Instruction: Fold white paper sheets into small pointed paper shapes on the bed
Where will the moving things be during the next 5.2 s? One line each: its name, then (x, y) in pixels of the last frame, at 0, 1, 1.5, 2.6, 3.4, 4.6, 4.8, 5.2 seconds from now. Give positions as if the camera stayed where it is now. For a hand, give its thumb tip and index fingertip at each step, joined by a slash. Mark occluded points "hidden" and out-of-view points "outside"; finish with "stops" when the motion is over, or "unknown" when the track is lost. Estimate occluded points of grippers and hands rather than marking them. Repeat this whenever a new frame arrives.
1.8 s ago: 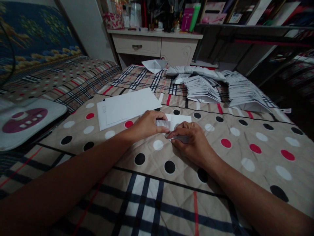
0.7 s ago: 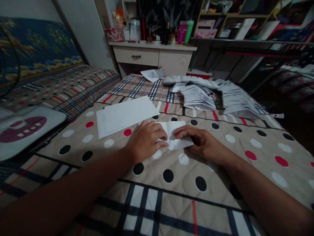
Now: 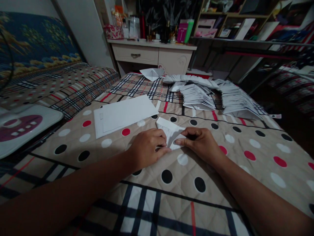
folded white paper: (171, 134) (172, 133) (172, 133) (172, 134) (179, 133) (175, 136) (175, 134) (173, 135)
left hand: (170, 148)/(166, 149) (171, 148)/(173, 146) (171, 148)/(172, 147) (172, 145)/(173, 144) (165, 147)/(167, 145) (168, 146)/(171, 145) (166, 142)/(169, 137) (164, 133)/(166, 129)
right hand: (175, 140)/(179, 142) (179, 135)/(185, 136) (179, 135)/(185, 136) (180, 137)/(183, 139) (158, 157)/(164, 125) (176, 164)/(185, 143) (182, 156)/(184, 144) (184, 151)/(184, 147)

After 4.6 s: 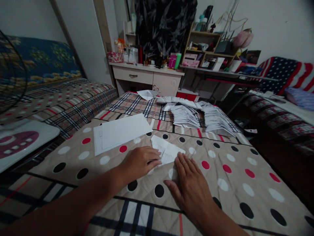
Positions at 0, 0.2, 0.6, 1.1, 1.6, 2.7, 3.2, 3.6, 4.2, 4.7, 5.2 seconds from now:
left hand: (160, 162)/(163, 160) (159, 157)/(161, 153) (157, 149)/(158, 145) (161, 154)/(158, 135) (165, 153)/(166, 137) (165, 155)/(166, 141) (165, 154)/(166, 142) (162, 148)/(162, 142) (153, 144)/(159, 149) (160, 152)/(159, 147) (159, 149)/(156, 133)
right hand: (167, 179)/(174, 158) (172, 170)/(174, 159) (174, 166)/(173, 162) (171, 156)/(173, 140) (171, 152)/(172, 139) (170, 152)/(171, 143) (174, 152)/(171, 148) (173, 150)/(168, 148) (175, 156)/(166, 153) (168, 154)/(169, 150) (170, 154)/(175, 140)

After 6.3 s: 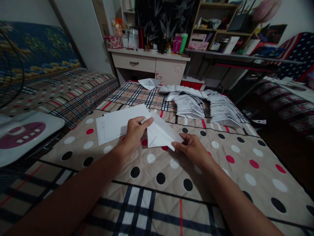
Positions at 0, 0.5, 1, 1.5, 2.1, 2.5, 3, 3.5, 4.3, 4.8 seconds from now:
folded white paper: (160, 134) (167, 129) (168, 142) (169, 142) (166, 138) stops
left hand: (154, 119)/(151, 125) (155, 124)/(155, 124) (158, 138)/(162, 142) (158, 147)/(165, 147) (160, 137)/(158, 143) (158, 136)/(152, 140) (155, 136)/(151, 140) (154, 137)/(150, 139) (152, 138)/(150, 135) (153, 137)/(157, 140)
right hand: (171, 143)/(173, 145) (188, 135)/(184, 134) (183, 146)/(174, 142) (178, 150)/(173, 152) (177, 141)/(179, 148) (176, 142)/(178, 146) (176, 142)/(180, 146) (176, 142)/(180, 144) (179, 143)/(182, 142) (182, 147)/(178, 144)

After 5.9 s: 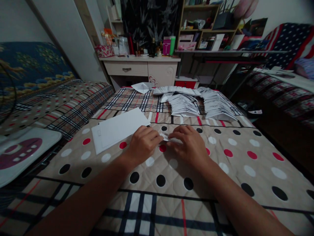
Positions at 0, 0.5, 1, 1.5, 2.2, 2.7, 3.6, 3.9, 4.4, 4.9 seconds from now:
folded white paper: (165, 138) (165, 149) (163, 143) (158, 132) (164, 143) (165, 145) (169, 145) stops
left hand: (158, 139)/(162, 140) (164, 138)/(160, 141) (152, 129)/(150, 134) (153, 125)/(149, 123) (167, 139)/(164, 141) (168, 140)/(168, 140) (168, 147)/(167, 129) (168, 149)/(179, 142) (163, 145)/(168, 143) (159, 146)/(165, 145)
right hand: (169, 142)/(169, 139) (170, 139)/(171, 144) (176, 140)/(176, 145) (171, 137)/(172, 143) (168, 140)/(169, 149) (170, 139)/(170, 150) (168, 144)/(169, 147) (173, 143)/(179, 147) (174, 140)/(176, 146) (174, 143)/(173, 146)

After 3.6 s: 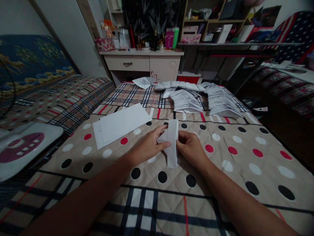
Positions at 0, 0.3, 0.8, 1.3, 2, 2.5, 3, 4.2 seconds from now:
folded white paper: (171, 142) (175, 141) (173, 141) (173, 142) (166, 132) (166, 132) (166, 135) (168, 141)
left hand: (170, 143)/(169, 125) (171, 146)/(182, 139) (165, 142)/(170, 140) (161, 142)/(167, 141) (166, 142)/(165, 142) (169, 141)/(165, 139) (166, 150)/(163, 144) (165, 137)/(168, 135)
right hand: (170, 140)/(172, 143) (176, 139)/(181, 144) (177, 137)/(179, 142) (177, 140)/(175, 143) (174, 134)/(172, 136) (170, 142)/(170, 140) (167, 145)/(170, 147) (171, 135)/(169, 137)

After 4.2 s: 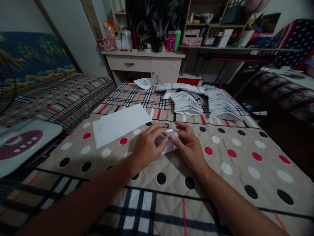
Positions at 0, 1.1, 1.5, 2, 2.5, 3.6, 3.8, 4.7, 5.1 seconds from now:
folded white paper: (168, 142) (174, 144) (170, 146) (169, 146) (169, 148) (175, 146) (175, 149) (163, 153) (171, 138)
left hand: (165, 138)/(168, 136) (174, 144)/(174, 145) (169, 137)/(169, 139) (168, 135)/(167, 136) (171, 138)/(170, 136) (170, 137)/(168, 141) (174, 141)/(171, 143) (162, 141)/(159, 143) (167, 135)/(166, 123)
right hand: (171, 136)/(169, 139) (178, 133)/(176, 132) (175, 136)/(174, 138) (173, 137)/(173, 140) (174, 138)/(175, 143) (183, 133)/(182, 138) (179, 136)/(178, 141) (167, 144)/(167, 142) (174, 135)/(179, 138)

